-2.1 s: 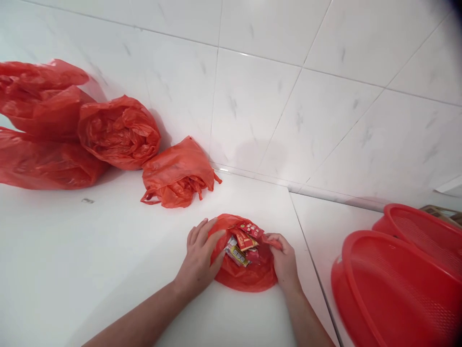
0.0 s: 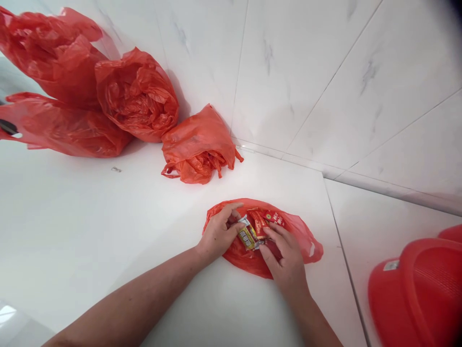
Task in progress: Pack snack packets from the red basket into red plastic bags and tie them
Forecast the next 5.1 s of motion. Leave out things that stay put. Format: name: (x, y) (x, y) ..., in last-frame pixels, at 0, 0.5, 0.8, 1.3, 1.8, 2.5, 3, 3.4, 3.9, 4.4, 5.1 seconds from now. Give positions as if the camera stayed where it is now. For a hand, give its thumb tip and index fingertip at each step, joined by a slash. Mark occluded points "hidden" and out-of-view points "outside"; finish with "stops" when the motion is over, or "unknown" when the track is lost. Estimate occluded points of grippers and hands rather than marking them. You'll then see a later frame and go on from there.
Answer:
yellow and white snack packet: (247, 234) (245, 231) (245, 233) (248, 238) (265, 234) (251, 231) (244, 233) stops
red and yellow biscuit packet: (258, 225) (258, 225) (258, 225) (258, 225) (258, 225) (258, 225) (258, 225) (255, 222) (266, 226) (259, 229) (270, 228)
left hand: (241, 224)/(244, 207) (239, 217)/(237, 205) (239, 217)/(237, 206) (248, 231)/(249, 220) (254, 246)/(255, 217) (236, 224)/(244, 213) stops
right hand: (263, 246)/(264, 229) (262, 247)/(259, 228) (261, 247)/(259, 228) (253, 249)/(259, 226) (268, 238)/(276, 227) (278, 241)/(272, 238) (277, 240)/(276, 230) (265, 246)/(262, 220) (275, 236)/(273, 223) (270, 240)/(270, 234) (284, 234)/(283, 240)

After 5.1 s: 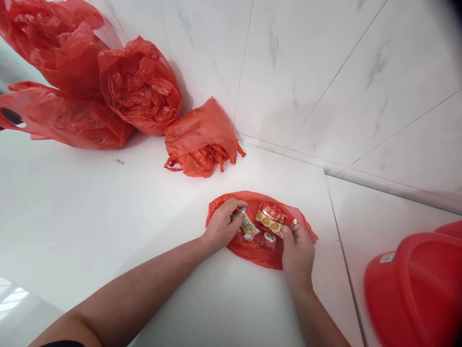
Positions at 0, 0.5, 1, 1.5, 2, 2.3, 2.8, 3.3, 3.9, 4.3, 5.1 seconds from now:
red and yellow biscuit packet: (272, 219) (264, 222) (261, 228) (262, 223) (261, 222) (258, 216) (256, 213) (254, 206) (253, 204) stops
red snack packet with barcode: hidden hidden hidden hidden hidden hidden (270, 234) (266, 223) stops
left hand: (239, 215)/(248, 208) (251, 220)/(254, 204) (249, 217)/(249, 224) (245, 214)/(246, 219) (248, 222)/(251, 209) (245, 218)/(248, 205) (243, 214)/(244, 202) (241, 210)/(242, 199) stops
right hand: (285, 226)/(284, 232) (278, 231)/(274, 231) (276, 229)/(272, 232) (275, 228)/(273, 220) (275, 228)/(272, 223) (273, 230)/(274, 219) (269, 231)/(274, 218) (269, 232)/(270, 217) (268, 232)/(267, 222) (268, 232)/(273, 218) (278, 235)/(279, 220)

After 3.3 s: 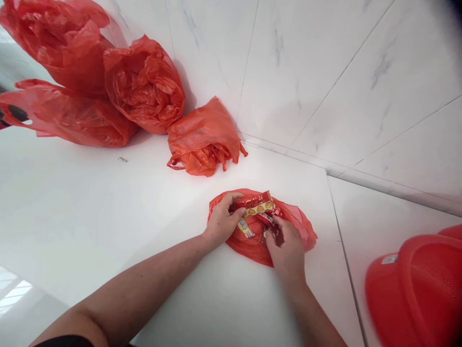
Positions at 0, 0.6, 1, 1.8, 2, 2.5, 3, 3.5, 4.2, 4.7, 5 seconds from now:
red snack packet with barcode: (269, 222) (266, 223) (265, 222) (267, 222) (259, 220) stops
dark red packet with round white label: (266, 237) (266, 237) (266, 237) (266, 237) (266, 237) (271, 237) (274, 237) (279, 231) (270, 231) stops
right hand: (270, 231)/(272, 216) (269, 231)/(268, 222) (269, 231)/(274, 217) (280, 234)/(280, 219) (280, 240)/(280, 227) (269, 241)/(271, 228) (268, 238)/(276, 223) (285, 233)/(287, 231) (279, 232)/(279, 228) (268, 235)/(269, 223) (267, 235)/(269, 223)

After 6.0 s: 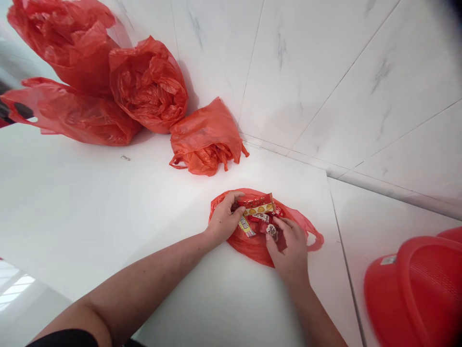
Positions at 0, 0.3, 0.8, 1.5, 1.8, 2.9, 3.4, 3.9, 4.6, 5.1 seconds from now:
right hand: (270, 234)/(274, 218) (272, 238)/(272, 217) (276, 240)/(274, 217) (278, 241)/(275, 217) (278, 242)/(276, 217) (270, 233)/(275, 218) stops

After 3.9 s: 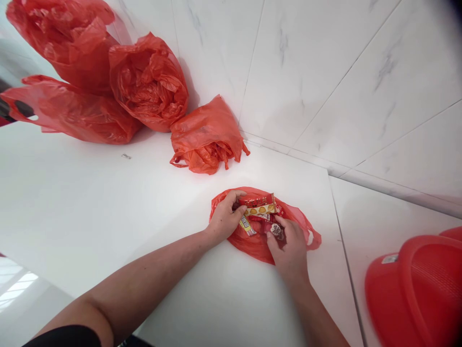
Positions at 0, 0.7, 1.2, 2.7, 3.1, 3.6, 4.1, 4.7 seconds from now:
red and yellow biscuit packet: (260, 205) (259, 203) (259, 202) (259, 203) (259, 203) (259, 204) (265, 221) (264, 221)
left hand: (244, 207)/(246, 197) (244, 207)/(246, 197) (244, 206)/(249, 198) (245, 207)/(248, 198) (245, 207)/(249, 198) (244, 206)/(248, 197) (249, 216)/(257, 199) (246, 222)/(256, 199)
right hand: (271, 231)/(275, 217) (272, 233)/(274, 217) (271, 233)/(271, 220) (270, 235)/(269, 221) (274, 238)/(269, 224) (271, 237)/(270, 219) (279, 231)/(283, 214) (285, 233)/(286, 215)

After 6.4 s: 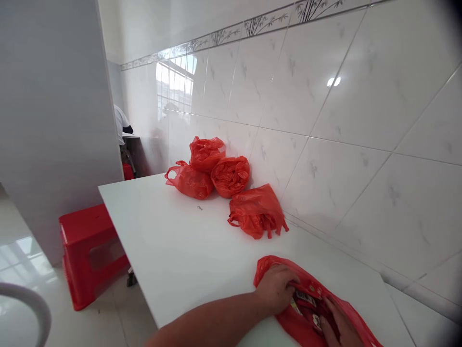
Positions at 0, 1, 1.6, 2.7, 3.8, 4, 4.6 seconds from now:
red and yellow biscuit packet: (306, 292) (304, 284) (306, 285) (305, 285) (305, 279) stops
red packet with white flower pattern: (316, 290) (316, 290) (316, 290) (327, 298) (327, 299) (329, 302) (331, 301)
left hand: (293, 289)/(305, 287) (287, 273)/(293, 268) (292, 273)/(296, 271) (297, 276)/(299, 278) (296, 265)/(297, 259) (294, 266)/(297, 253) (293, 264)/(297, 255)
right hand: (323, 316)/(322, 297) (330, 318)/(325, 296) (331, 320)/(326, 297) (335, 310)/(326, 293) (332, 305)/(327, 288) (331, 309)/(329, 285) (340, 309)/(339, 289)

